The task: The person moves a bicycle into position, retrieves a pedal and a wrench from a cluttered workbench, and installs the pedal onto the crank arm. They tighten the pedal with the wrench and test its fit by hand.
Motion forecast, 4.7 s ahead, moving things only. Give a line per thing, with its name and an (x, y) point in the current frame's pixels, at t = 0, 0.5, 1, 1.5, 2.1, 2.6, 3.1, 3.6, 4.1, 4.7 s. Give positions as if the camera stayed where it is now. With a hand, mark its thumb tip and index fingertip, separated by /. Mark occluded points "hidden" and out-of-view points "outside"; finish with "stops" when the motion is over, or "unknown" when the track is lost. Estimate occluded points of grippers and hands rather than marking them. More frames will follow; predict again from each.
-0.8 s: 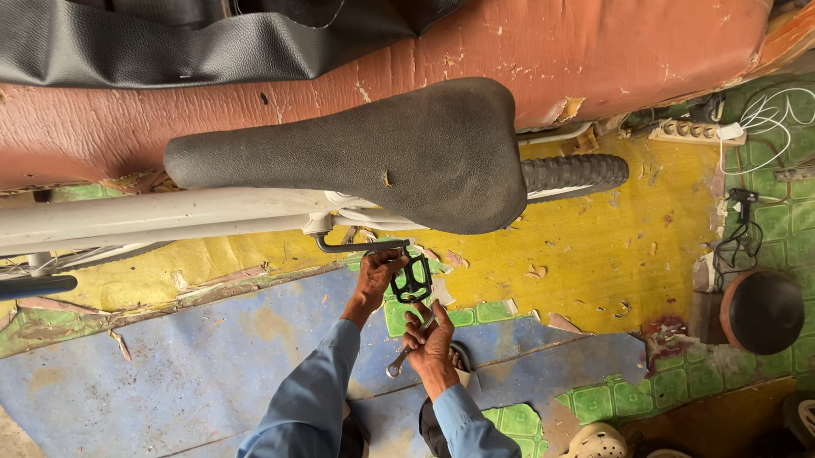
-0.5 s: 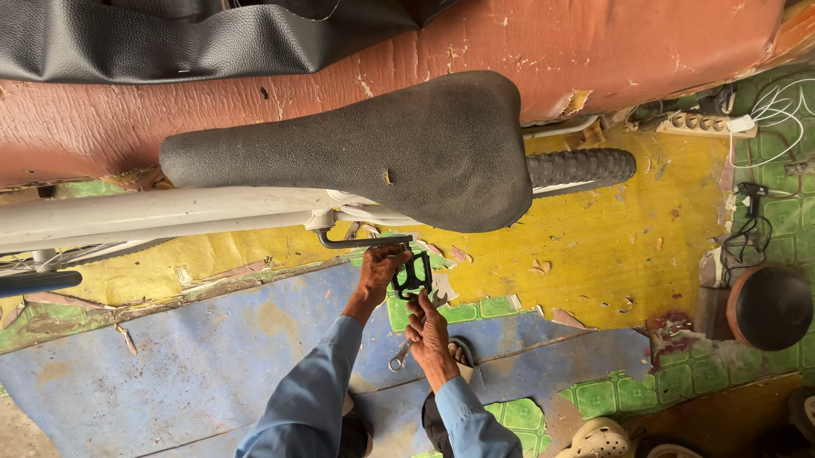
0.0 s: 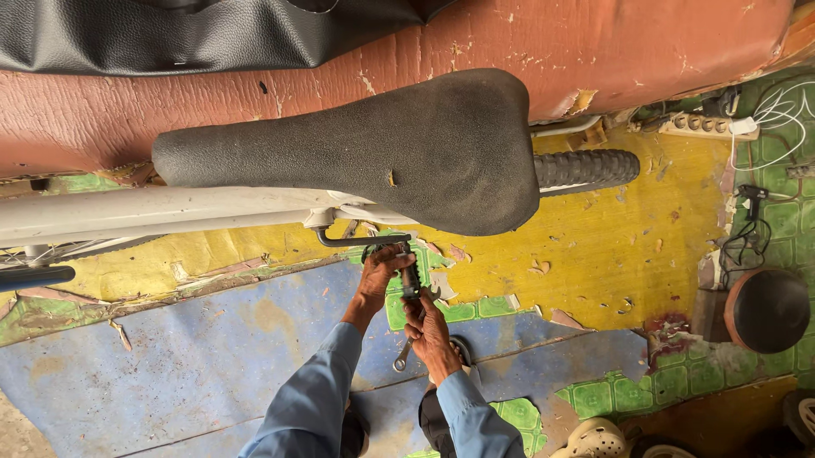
black bicycle pedal: (410, 277) (410, 278) (410, 279) (411, 278) (405, 275) (409, 276) (409, 276) (428, 280) (429, 270) hidden
silver combination wrench: (413, 333) (412, 337) (416, 341) (419, 337) (416, 334) (421, 332) (429, 325) (443, 311) hidden hidden
left hand: (408, 261)/(407, 251) (400, 253)/(405, 256) (403, 253)/(401, 258) (398, 251)/(397, 255) (396, 252)/(395, 255) (399, 250)/(400, 251) (398, 249)/(404, 249) (418, 244)/(421, 246) (429, 246)/(428, 239) (428, 251)/(419, 218)
right hand: (425, 289)/(409, 297) (417, 294)/(404, 306) (429, 303)/(418, 306) (425, 298)/(411, 306) (421, 295)/(410, 301) (422, 297)/(406, 300) (413, 304)/(413, 302) (422, 305)/(431, 305) (418, 246)/(426, 240) (350, 265)/(355, 259)

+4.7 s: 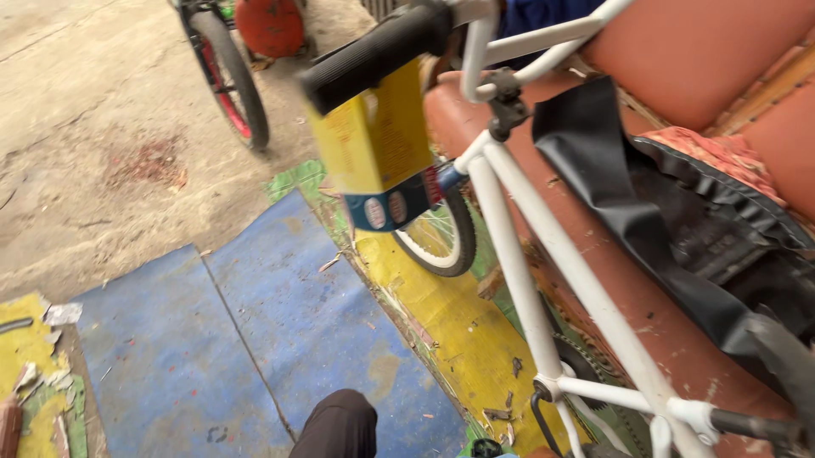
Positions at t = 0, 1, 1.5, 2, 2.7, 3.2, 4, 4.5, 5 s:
silver combination wrench: hidden outside outside outside outside outside outside outside (581, 457)
left hand: outside (568, 448)/(564, 457) (556, 447)/(558, 450) (552, 440)/(550, 443) outside/(537, 451) outside/(531, 454) outside (527, 457)/(524, 441) outside/(518, 430)
right hand: (513, 404)/(516, 407) outside outside outside outside outside outside (542, 428)/(548, 429) outside

